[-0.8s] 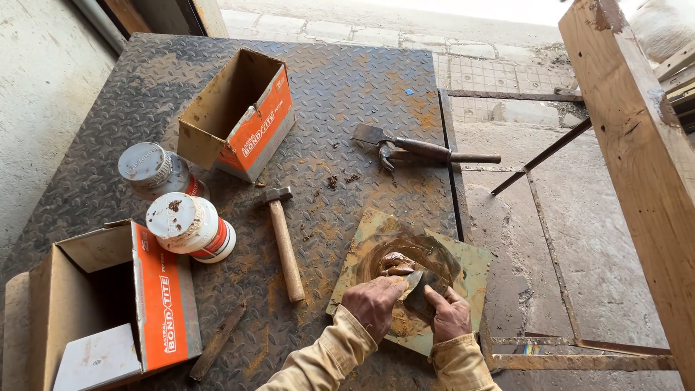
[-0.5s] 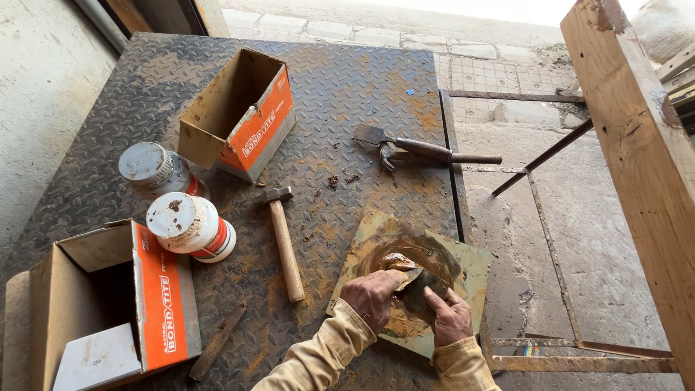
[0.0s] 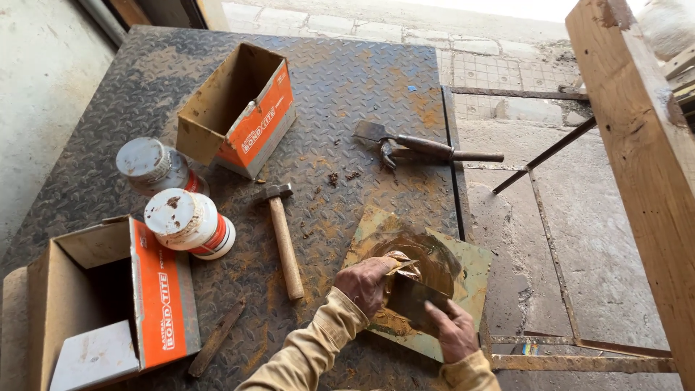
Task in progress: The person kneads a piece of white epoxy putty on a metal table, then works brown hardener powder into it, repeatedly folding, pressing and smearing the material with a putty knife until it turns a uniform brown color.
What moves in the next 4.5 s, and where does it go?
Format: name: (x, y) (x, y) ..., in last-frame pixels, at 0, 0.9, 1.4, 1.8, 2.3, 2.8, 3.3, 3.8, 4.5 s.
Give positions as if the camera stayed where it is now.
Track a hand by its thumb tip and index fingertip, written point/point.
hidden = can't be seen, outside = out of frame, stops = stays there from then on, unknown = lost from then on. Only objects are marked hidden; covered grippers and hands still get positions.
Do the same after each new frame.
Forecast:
narrow metal putty knife: (402, 266) (398, 293) (403, 298) (402, 298) (391, 285) (391, 276) (394, 274) (395, 274) (395, 265)
wide flat metal scraper: (418, 301) (426, 291) (422, 288) (415, 280) (417, 274) (411, 275) (413, 276) (409, 289) (418, 293)
left hand: (385, 268)/(395, 258) (383, 290)/(400, 281) (386, 297)/(402, 287) (388, 302)/(402, 290) (377, 295)/(385, 286) (372, 282)/(383, 271) (378, 278)/(387, 268) (376, 273)/(389, 269) (384, 270)/(387, 264)
right hand: (430, 306)/(424, 296) (446, 306)/(434, 290) (436, 296)/(421, 282) (429, 287)/(413, 274) (427, 285)/(418, 270) (426, 289)/(415, 273) (428, 288)/(416, 269) (424, 295)/(412, 274) (441, 313)/(424, 295)

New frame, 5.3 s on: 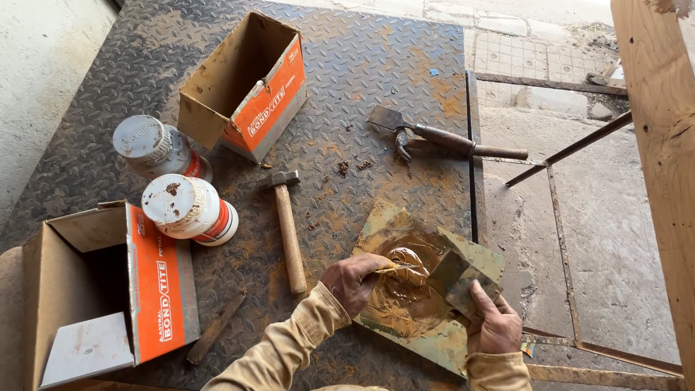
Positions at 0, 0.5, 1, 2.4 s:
narrow metal putty knife: (391, 268) (393, 284) (399, 290) (401, 281)
wide flat metal scraper: (465, 283) (432, 297) (431, 285) (420, 299)
left hand: (381, 271)/(389, 265) (383, 286)/(395, 280) (385, 296)/(393, 292) (384, 279)/(395, 277)
right hand: (479, 289)/(474, 284) (449, 310)/(438, 290) (444, 302)/(434, 283) (440, 314)/(426, 290)

